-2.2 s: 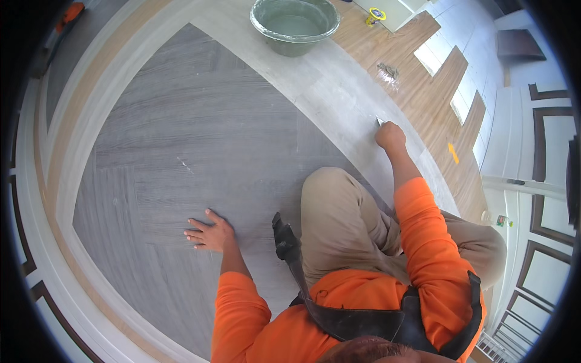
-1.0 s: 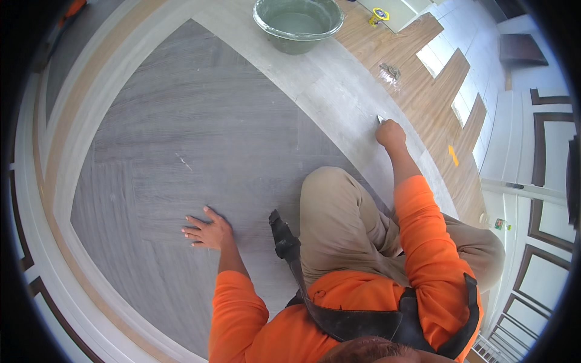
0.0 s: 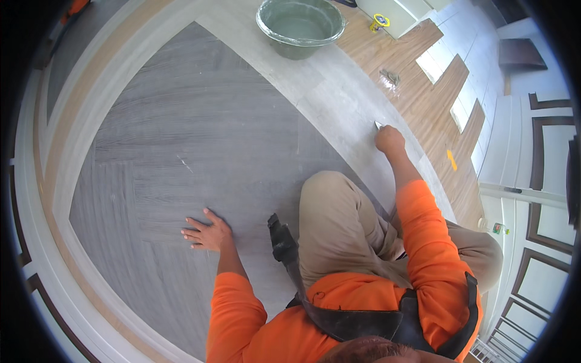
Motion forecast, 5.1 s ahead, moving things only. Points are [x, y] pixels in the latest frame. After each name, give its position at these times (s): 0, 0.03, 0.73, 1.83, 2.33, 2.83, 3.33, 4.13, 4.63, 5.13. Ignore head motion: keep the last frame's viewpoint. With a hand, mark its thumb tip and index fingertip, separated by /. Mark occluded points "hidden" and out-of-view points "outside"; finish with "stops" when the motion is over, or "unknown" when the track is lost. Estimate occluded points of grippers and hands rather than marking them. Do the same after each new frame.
metal putty knife with wooden handle: [379, 127] [378, 128] [377, 127] [377, 128] [377, 127] [378, 124] [377, 124] [378, 121] [331, 134] [323, 138]
right hand: [382, 133]/[383, 133] [381, 133]/[382, 134] [379, 132]/[380, 133] [376, 132]/[377, 133] [379, 133]/[378, 133] [379, 134]/[378, 133] [376, 131]/[377, 131] [378, 128]/[379, 130] [330, 147]/[330, 134] [329, 99]/[329, 98]

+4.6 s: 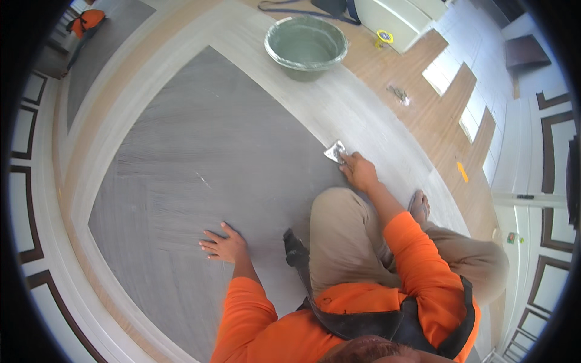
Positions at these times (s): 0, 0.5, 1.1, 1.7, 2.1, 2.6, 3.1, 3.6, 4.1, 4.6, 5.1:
small gray wet rag: [398, 93] [398, 93] [398, 93] [388, 98] [368, 136] [351, 143] [367, 140] [383, 149] [389, 138] [395, 134] [388, 138]
right hand: [341, 168]/[340, 157] [337, 122]/[338, 122] [297, 69]/[300, 67] [396, 102]/[395, 97] [378, 146]/[374, 139] [357, 145]/[357, 145] [368, 148]/[364, 147] [377, 153]/[375, 151] [383, 147]/[380, 146] [383, 143]/[382, 142] [380, 144]/[377, 144]

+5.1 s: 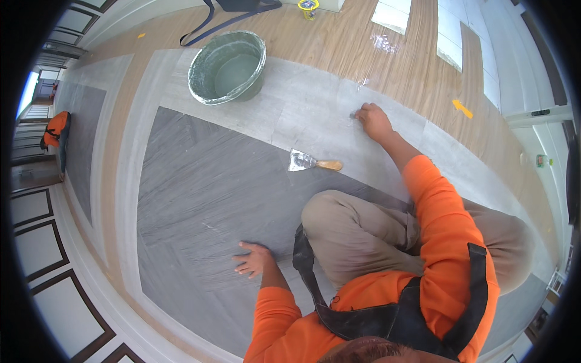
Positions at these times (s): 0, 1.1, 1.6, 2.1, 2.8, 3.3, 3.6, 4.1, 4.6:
metal putty knife with wooden handle: [312, 162] [312, 162] [315, 155] [376, 146] [374, 120] [373, 119] stops
small gray wet rag: [355, 116] [352, 117] [366, 141] stops
right hand: [358, 117]/[356, 117] [355, 115]/[356, 115] [324, 156]/[320, 143] [382, 149]/[372, 139] [378, 131]/[368, 122] [379, 128]/[368, 120] stops

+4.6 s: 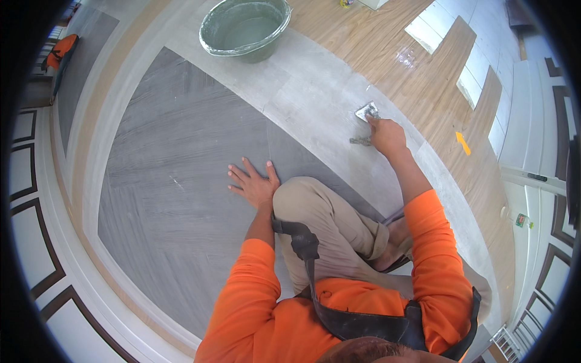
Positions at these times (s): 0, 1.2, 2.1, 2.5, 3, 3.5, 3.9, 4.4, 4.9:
metal putty knife with wooden handle: [371, 117] [365, 113] [359, 109] [333, 96] [323, 90] [342, 89] stops
small gray wet rag: [360, 141] [360, 141] [360, 141] [360, 141] [360, 141] [357, 140] [304, 46] [257, 45] [294, 83]
right hand: [375, 128]/[368, 119] [371, 126]/[364, 117] [363, 120]/[356, 112] [340, 105]/[333, 97] [335, 100]/[329, 93] [367, 133]/[362, 119] [317, 49]/[311, 39] [268, 45]/[269, 45] [303, 81]/[303, 78]

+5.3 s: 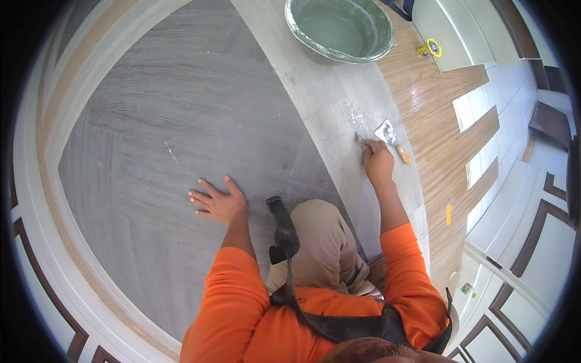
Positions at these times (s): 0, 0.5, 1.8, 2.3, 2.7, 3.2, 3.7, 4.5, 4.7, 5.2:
metal putty knife with wooden handle: [392, 140] [392, 140] [392, 140] [387, 140] [376, 135] [379, 137] [377, 131] [378, 129] [377, 132] [377, 143]
small gray wet rag: [360, 140] [371, 89] [338, 43] stops
right hand: [364, 146]/[362, 140] [366, 96]/[366, 94] [389, 66]/[392, 59] [384, 152]/[384, 138] [371, 143]/[367, 138] [376, 146]/[370, 139] [373, 141]/[367, 129] [374, 138]/[368, 128] [373, 140]/[367, 129] [374, 153]/[369, 139]

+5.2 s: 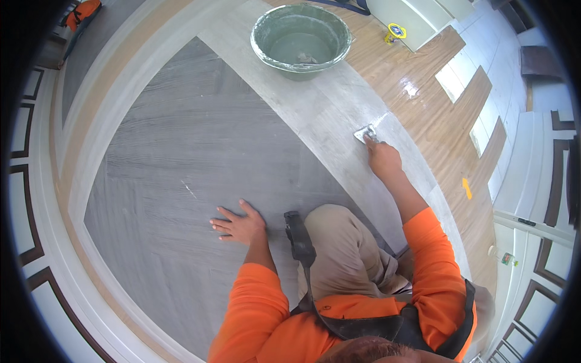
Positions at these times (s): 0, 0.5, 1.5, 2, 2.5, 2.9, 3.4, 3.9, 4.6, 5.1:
metal putty knife with wooden handle: [369, 138] [362, 123] [358, 123] [357, 122] [359, 125] [356, 122] [354, 120] [355, 127] [361, 175] [367, 181]
right hand: [372, 149]/[365, 138] [364, 134]/[358, 124] [362, 132]/[357, 123] [361, 131]/[357, 122] [362, 133]/[357, 127] [360, 129]/[356, 125] [361, 129]/[356, 123] [361, 136]/[357, 130] [371, 184]/[364, 174] [372, 190]/[365, 179]

